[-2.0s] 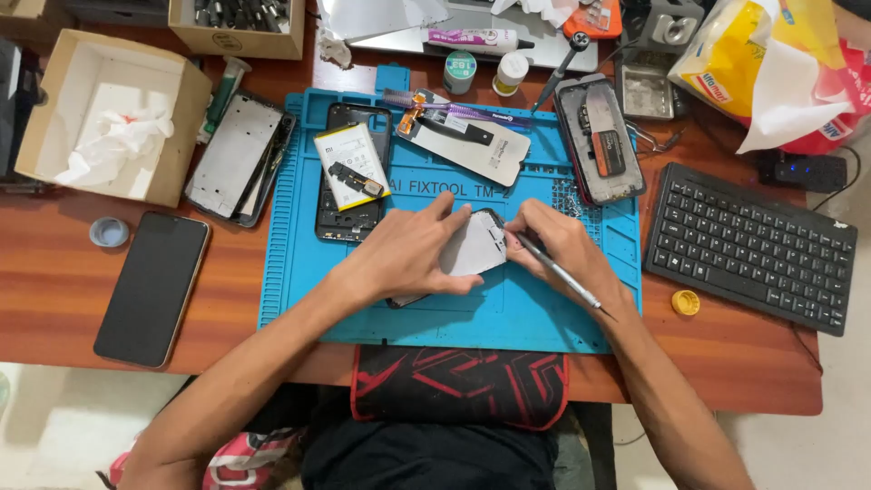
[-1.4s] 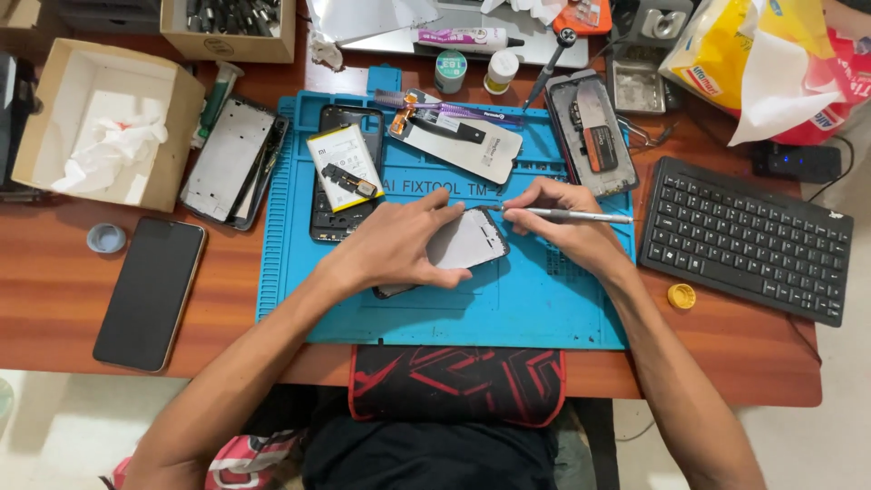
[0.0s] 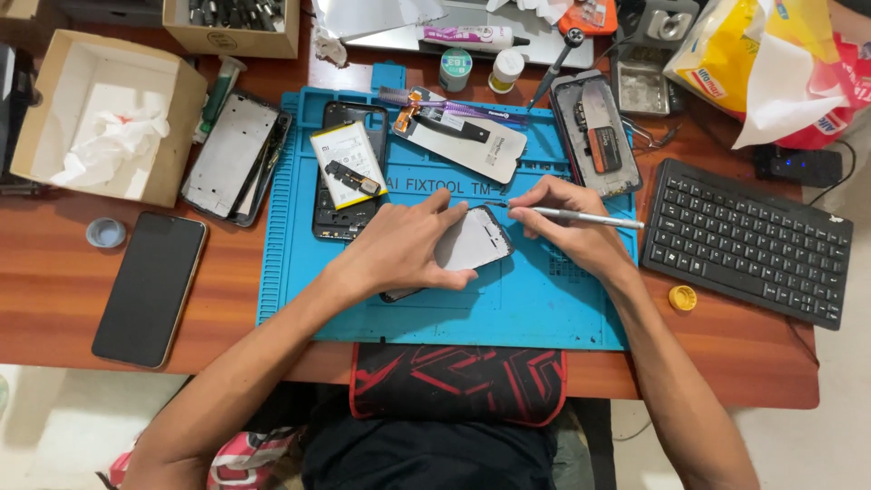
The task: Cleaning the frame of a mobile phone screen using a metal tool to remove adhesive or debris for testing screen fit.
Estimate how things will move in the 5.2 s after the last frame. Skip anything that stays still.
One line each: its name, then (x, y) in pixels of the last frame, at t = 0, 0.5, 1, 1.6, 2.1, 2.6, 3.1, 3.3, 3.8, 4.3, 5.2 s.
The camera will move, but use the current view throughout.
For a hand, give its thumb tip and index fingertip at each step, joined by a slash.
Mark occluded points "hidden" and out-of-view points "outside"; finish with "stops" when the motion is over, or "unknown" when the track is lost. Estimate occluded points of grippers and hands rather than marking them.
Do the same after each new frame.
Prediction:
grey phone screen frame with black rim: (457, 249) (457, 251) (457, 250) (466, 254) (463, 259) (464, 259) (469, 254) (468, 238) (475, 172) (425, 193) (414, 191)
silver metal precision knife: (569, 215) (560, 250) (561, 257) (599, 228) (575, 233) (575, 227) (587, 213) (576, 228) (595, 210) (551, 232) (554, 259)
left hand: (469, 277)/(464, 209) (470, 280)/(463, 210) (472, 279)/(463, 209) (482, 288)/(474, 217) (482, 291)/(472, 225) (483, 290)/(472, 226) (484, 291)/(500, 214) (479, 269)/(519, 210) (503, 268)/(472, 167) (503, 214)/(466, 179) (475, 211)/(461, 171)
right hand: (516, 213)/(513, 206) (513, 218)/(515, 214) (517, 224)/(527, 225) (549, 188)/(538, 207) (527, 225)/(533, 225) (530, 223)/(532, 226) (553, 188)/(529, 186) (527, 216)/(516, 208) (535, 182)/(530, 178) (506, 205)/(500, 188) (519, 218)/(522, 218)

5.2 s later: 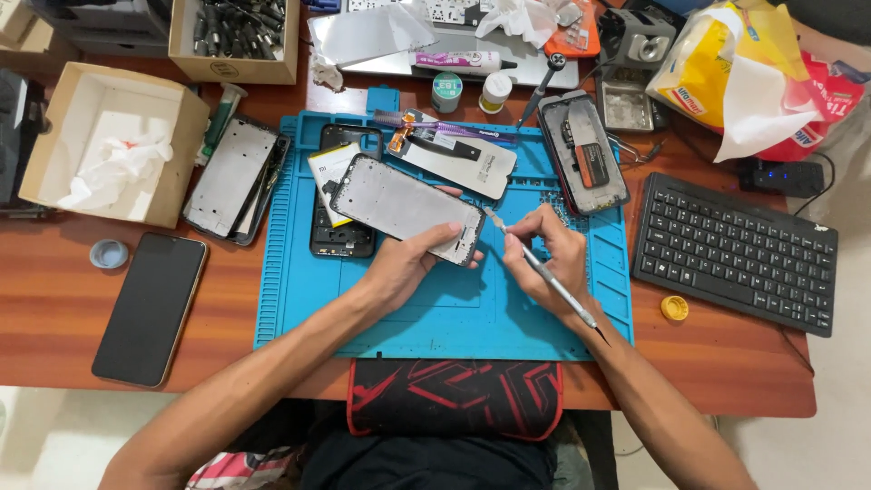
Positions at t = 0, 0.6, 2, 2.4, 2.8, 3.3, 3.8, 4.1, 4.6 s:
right hand: (509, 234)/(512, 234) (512, 232)/(512, 236) (493, 241)/(495, 233) (495, 240)/(500, 231) (491, 239)/(496, 239) (503, 235)/(502, 232) (493, 241)/(503, 237) (492, 241)/(492, 237) (491, 240)/(499, 239)

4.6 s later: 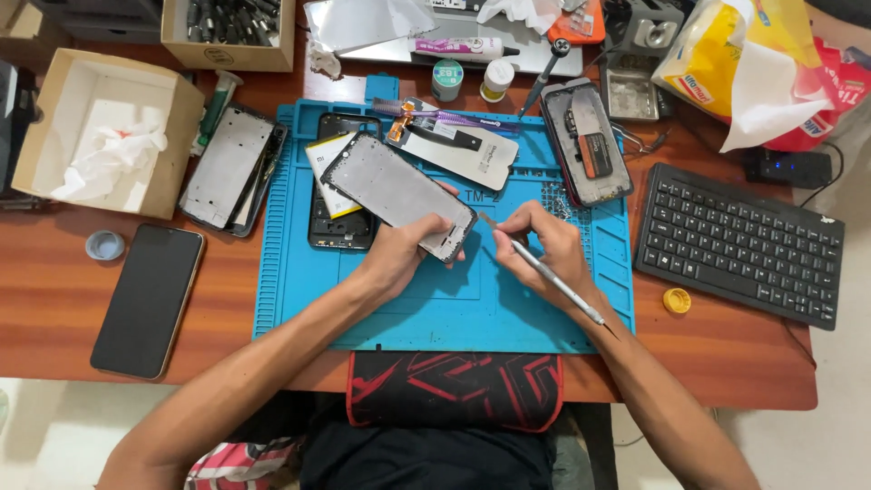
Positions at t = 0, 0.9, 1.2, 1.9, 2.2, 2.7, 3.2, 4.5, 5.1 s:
silver metal precision knife: (544, 271) (548, 266) (531, 273) (551, 258) (548, 262) (536, 264) (525, 269) (523, 276) (525, 269)
left hand: (454, 223)/(450, 190) (449, 221)/(444, 185) (452, 216)/(456, 198) (452, 222)/(452, 191) (450, 221)/(449, 187) (472, 222)/(448, 196) (473, 211)/(444, 187) (487, 231)/(472, 191) (480, 229)/(462, 197)
right hand: (493, 233)/(501, 231) (498, 232)/(504, 230) (486, 238)/(492, 235) (512, 219)/(517, 216) (497, 233)/(501, 224) (491, 234)/(494, 230) (481, 234)/(482, 229) (484, 221)/(486, 225) (491, 218)/(496, 227)

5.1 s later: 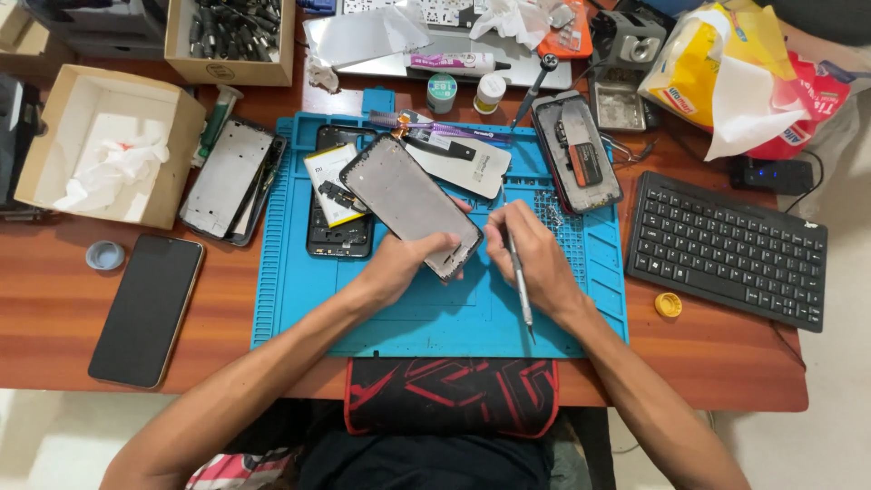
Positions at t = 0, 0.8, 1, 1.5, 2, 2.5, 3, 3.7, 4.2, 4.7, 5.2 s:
grey phone screen frame with black rim: (411, 206) (412, 202) (408, 199) (413, 202) (414, 203) (418, 204) (400, 197) (395, 195) (392, 195) (393, 197) (399, 202)
silver metal precision knife: (519, 275) (558, 263) (543, 263) (522, 274) (532, 262) (554, 264) (512, 289) (521, 287) (512, 282) (508, 277) (505, 281)
left hand: (474, 236)/(456, 205) (455, 236)/(478, 204) (455, 237)/(476, 195) (467, 235)/(473, 218) (465, 240)/(478, 208) (458, 242)/(483, 198) (449, 222)/(461, 192) (443, 221)/(458, 187) (443, 217)/(452, 197) (444, 220)/(454, 200) (444, 232)/(459, 202)
right hand: (485, 226)/(490, 234) (523, 207)/(498, 197) (495, 222)/(488, 220) (481, 228)/(486, 230) (497, 215)/(500, 231) (521, 209)/(496, 202) (479, 258)/(480, 255) (482, 245)/(481, 242) (477, 254)/(485, 250) (474, 250)/(478, 253) (470, 248)/(477, 253)

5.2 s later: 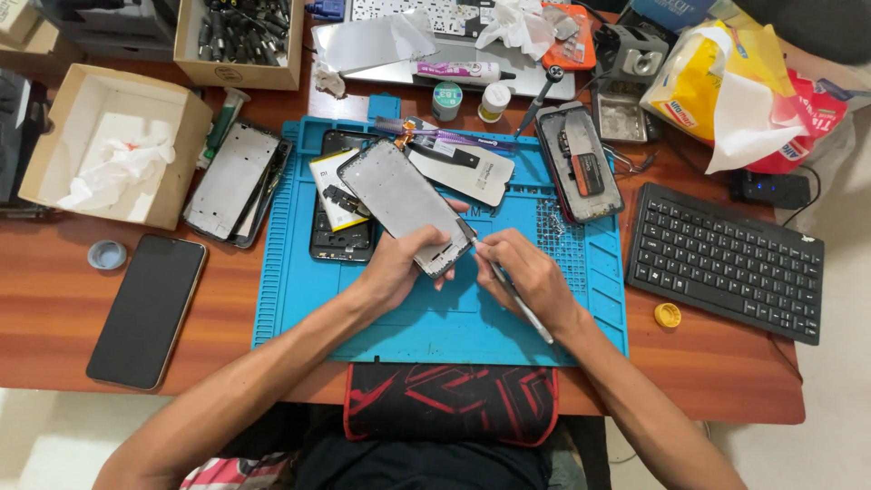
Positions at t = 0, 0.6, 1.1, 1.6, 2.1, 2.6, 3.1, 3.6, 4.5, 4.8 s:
grey phone screen frame with black rim: (406, 207) (404, 205) (405, 207) (408, 208) (403, 206) (410, 211) (399, 202) (402, 204) (415, 208) (429, 217)
silver metal precision knife: (509, 287) (509, 286) (512, 294) (511, 294) (512, 296) (501, 284) (525, 279) (521, 286) (530, 274) (529, 270)
left hand: (449, 237)/(465, 208) (455, 226)/(443, 198) (452, 232)/(436, 198) (453, 232)/(442, 202) (453, 234)/(441, 204) (462, 239)/(450, 211) (442, 227)/(437, 204) (450, 226)/(441, 203) (482, 242)/(471, 209) (496, 235)/(470, 201)
right hand: (475, 254)/(481, 259) (473, 257)/(479, 259) (478, 261)/(486, 266) (480, 261)/(486, 266) (481, 264)/(485, 267) (468, 251)/(475, 251) (485, 245)/(487, 238) (481, 252)/(485, 248) (483, 238)/(484, 222) (481, 233)/(484, 235)

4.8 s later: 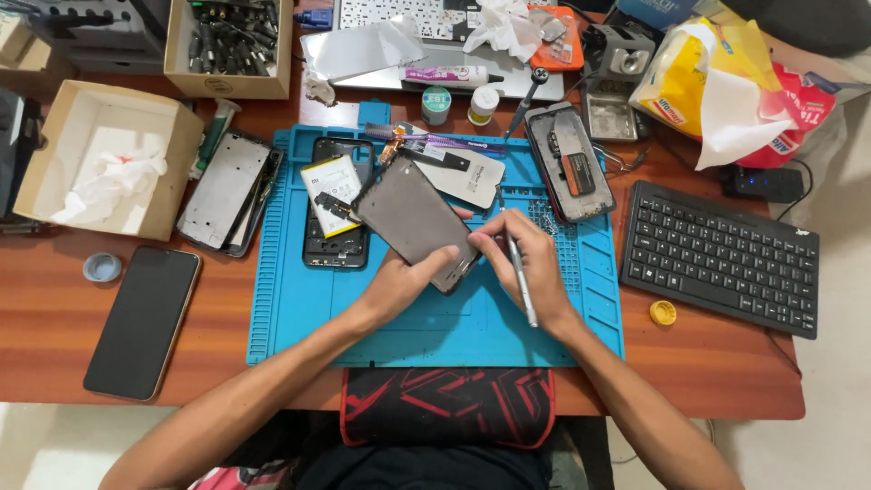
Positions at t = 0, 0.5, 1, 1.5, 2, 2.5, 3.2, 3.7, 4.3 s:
grey phone screen frame with black rim: (418, 222) (408, 221) (403, 221) (389, 214) (384, 214) (383, 214) (394, 217) stops
silver metal precision knife: (520, 272) (518, 276) (538, 273) (532, 273) (527, 277) (532, 281) (528, 283) (528, 284) (530, 273)
left hand: (484, 239)/(460, 205) (442, 225)/(447, 200) (435, 219)/(447, 195) (427, 208)/(424, 188) (424, 200)/(415, 185) (424, 198)/(414, 184) (434, 208)/(425, 191) (432, 209)/(430, 197) (434, 216)/(434, 193)
right hand: (471, 236)/(474, 239) (479, 230)/(488, 249) (496, 226)/(485, 229) (498, 234)/(488, 217) (488, 253)/(486, 243) (487, 253)/(482, 244) (482, 254)/(476, 253) (483, 257)/(481, 256) (490, 236)/(485, 231)

